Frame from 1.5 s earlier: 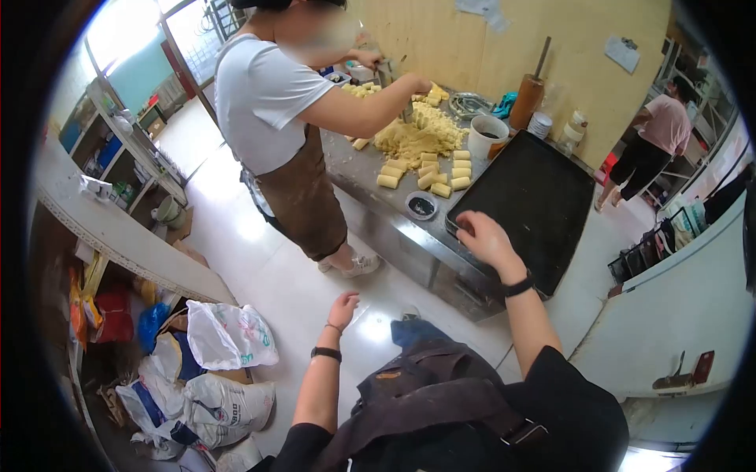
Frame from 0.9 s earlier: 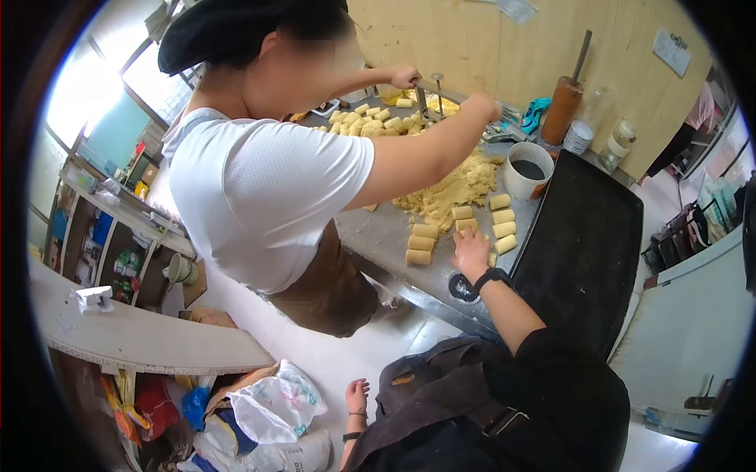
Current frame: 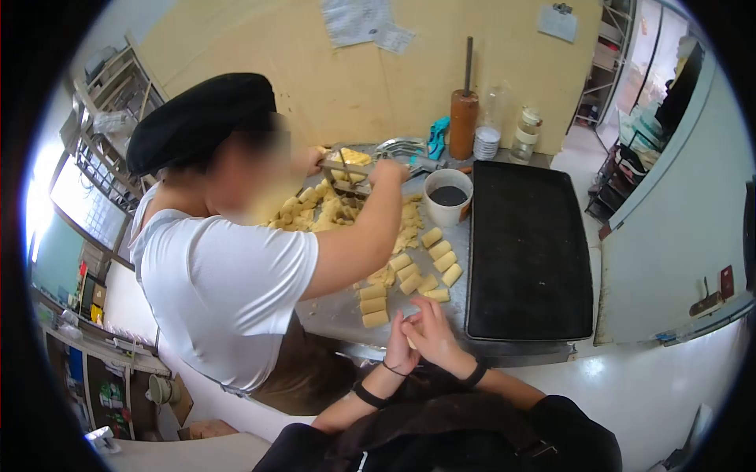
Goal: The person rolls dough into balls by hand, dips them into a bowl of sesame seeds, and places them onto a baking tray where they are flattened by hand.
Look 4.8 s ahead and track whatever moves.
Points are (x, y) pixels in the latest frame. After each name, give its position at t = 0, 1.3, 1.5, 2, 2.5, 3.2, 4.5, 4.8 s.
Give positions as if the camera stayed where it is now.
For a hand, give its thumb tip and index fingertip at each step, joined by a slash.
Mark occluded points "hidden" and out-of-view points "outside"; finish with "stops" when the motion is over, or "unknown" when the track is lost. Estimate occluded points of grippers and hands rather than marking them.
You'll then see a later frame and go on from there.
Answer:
yellow dough piece: (411, 340) (476, 286) (480, 293) (480, 307) (441, 344) (437, 347) (430, 323) (435, 317)
left hand: (396, 312)/(423, 315) (468, 292)/(474, 245) (478, 302)/(470, 256) (482, 320)/(478, 271) (428, 335)/(434, 280) (446, 360)/(440, 303) (427, 327)/(434, 322) (431, 322)/(437, 308)
right hand: (404, 330)/(413, 302) (500, 298)/(484, 250) (521, 290)/(506, 237) (500, 281)/(492, 235) (466, 324)/(452, 284) (461, 307)/(445, 257) (491, 294)/(496, 272) (449, 322)/(449, 291)

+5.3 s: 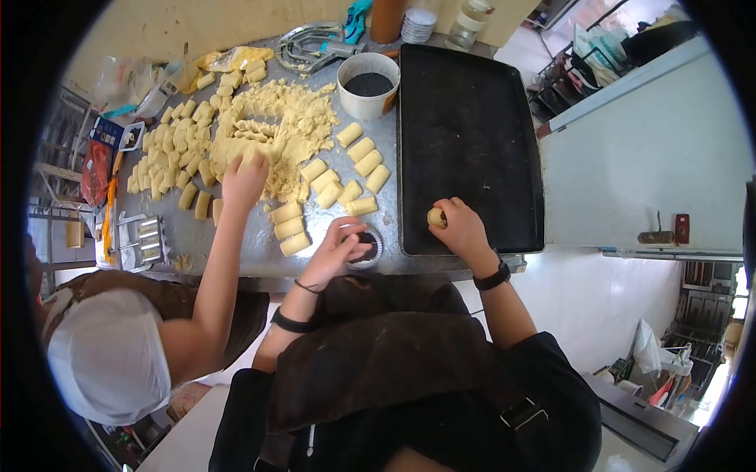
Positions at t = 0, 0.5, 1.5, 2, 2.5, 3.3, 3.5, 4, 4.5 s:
yellow dough piece: (294, 244) (294, 244) (294, 244) (299, 248) (305, 252) (332, 243) (343, 240) (385, 228) (406, 241)
left hand: (354, 235)/(356, 221) (337, 255)/(340, 248) (314, 240)/(278, 222) (315, 234)/(274, 222) (312, 247)/(294, 236) (365, 203)/(388, 194) (378, 206)/(389, 195) (356, 180)/(355, 128) (382, 231)/(366, 158)
right hand: (432, 227)/(436, 209) (410, 207)/(420, 180) (431, 228)/(443, 205) (438, 225)/(449, 198) (414, 226)/(420, 190) (375, 213)/(373, 187) (378, 213)/(374, 188) (412, 231)/(385, 180) (462, 269)/(420, 179)

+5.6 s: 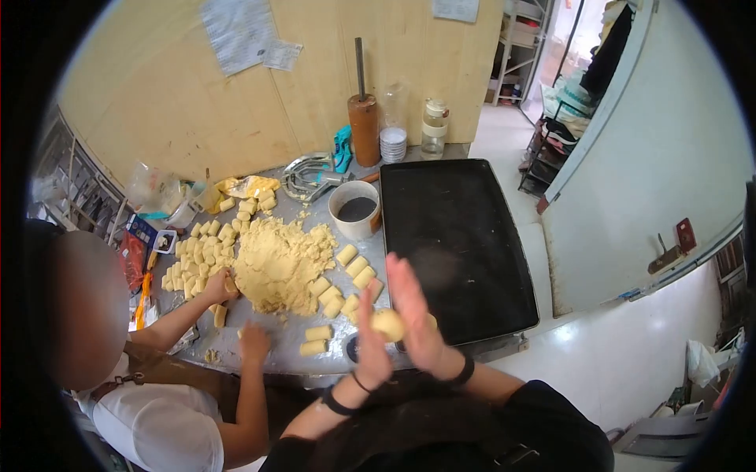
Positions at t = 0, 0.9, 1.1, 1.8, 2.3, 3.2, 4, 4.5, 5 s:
yellow dough piece: (387, 326) (404, 323) (386, 344) (367, 345) (410, 340) hidden (472, 312) stops
left hand: (376, 341)/(356, 287) (372, 330)/(385, 302) (368, 336)/(389, 322) (370, 349)/(367, 336) (401, 335)/(398, 320) (379, 339)/(384, 336) (331, 352)/(317, 326) (334, 331)/(324, 324) (329, 333)/(316, 303)
right hand: (420, 319)/(397, 263) (405, 331)/(391, 282) (377, 363)/(355, 323) (434, 315)/(424, 286) (414, 350)/(403, 324) (444, 306)/(449, 280) (471, 312)/(476, 286) (455, 307)/(461, 280) (328, 345)/(315, 321)

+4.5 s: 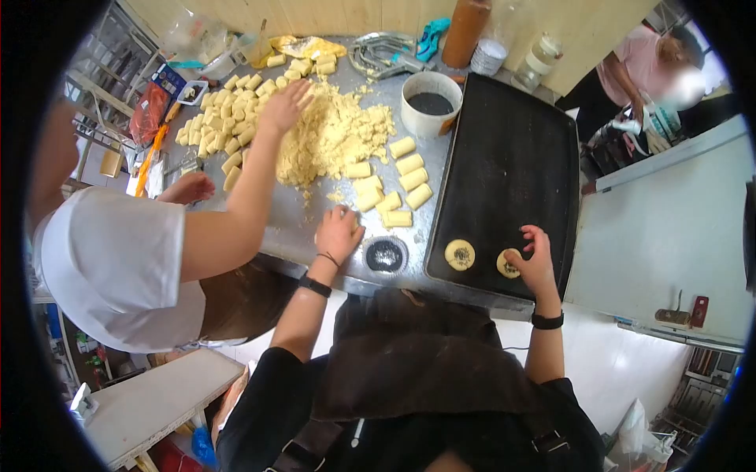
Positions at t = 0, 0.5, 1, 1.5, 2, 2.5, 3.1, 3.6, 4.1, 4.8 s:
yellow dough piece: (351, 219) (362, 232) (363, 239) (363, 249) (364, 264) (381, 281) (409, 294) (370, 274) (421, 285) (357, 253)
left hand: (362, 229)/(353, 217) (368, 235)/(362, 194) (349, 220)/(380, 219) (364, 209)/(385, 204) (357, 253)/(375, 172) (328, 326)/(373, 207) (387, 343)/(410, 238) (312, 287)/(353, 171) (372, 306)/(403, 213) (361, 254)/(363, 242)
right hand: (507, 255)/(524, 229) (364, 251)/(359, 217) (340, 227)/(348, 201) (353, 220)/(352, 195) (424, 319)/(425, 185) (445, 286)/(439, 156) (497, 294)/(492, 172) (405, 275)/(394, 206) (505, 283)/(490, 193) (462, 264)/(458, 220)

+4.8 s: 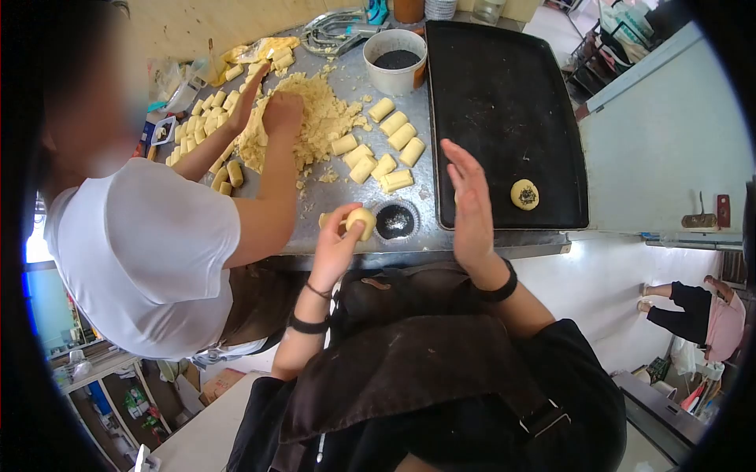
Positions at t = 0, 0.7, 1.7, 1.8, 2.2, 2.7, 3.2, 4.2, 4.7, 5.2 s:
yellow dough piece: (360, 222) (397, 216) (565, 197) (565, 197) (562, 199) stops
yellow dough piece: (363, 169) (363, 169) (363, 169) (363, 169) (363, 169) (363, 169) (364, 166) (383, 194) (381, 201) (378, 209)
left hand: (363, 221)/(362, 208) (402, 219)/(402, 199) (387, 203)/(390, 190) (387, 205)/(389, 191) (383, 204)/(385, 192) (368, 191)/(358, 168) (375, 181)/(377, 157) (383, 200)/(380, 180) (353, 193)/(378, 180) (362, 179)/(390, 171)
right hand: (468, 188)/(450, 146) (468, 209)/(473, 170) (557, 204)/(570, 188) (559, 205)/(570, 185) (546, 176)/(561, 157) (566, 194)/(590, 181) (561, 199)/(587, 184) (398, 200)/(402, 150) (355, 208)/(356, 180) (374, 187)/(365, 155)

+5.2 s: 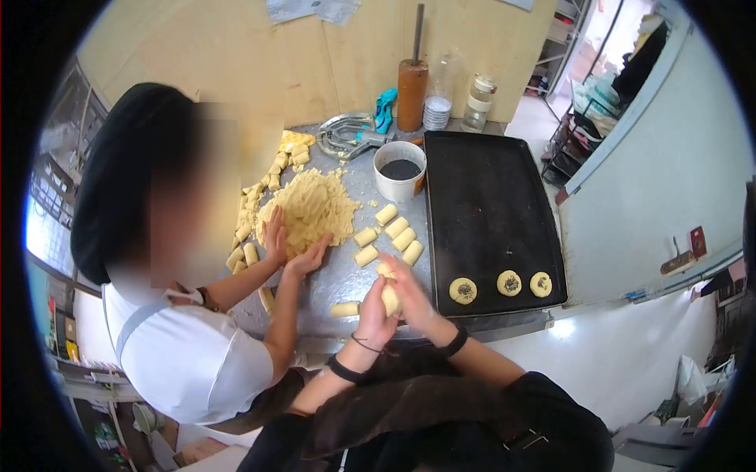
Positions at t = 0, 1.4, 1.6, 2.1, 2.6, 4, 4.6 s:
yellow dough piece: (390, 300) (341, 323) (340, 326) (369, 307) (388, 287) (442, 255) (449, 249)
left hand: (379, 276)/(401, 270) (326, 308)/(337, 312) (325, 312)/(335, 315) (356, 296)/(374, 291) (359, 275)/(376, 258) (393, 285)/(399, 275) (345, 296)/(339, 285)
right hand: (392, 282)/(385, 257) (395, 331)/(384, 295) (396, 327)/(390, 293) (383, 301)/(384, 269) (380, 280)/(380, 251) (443, 264)/(444, 243) (434, 229)/(439, 207)

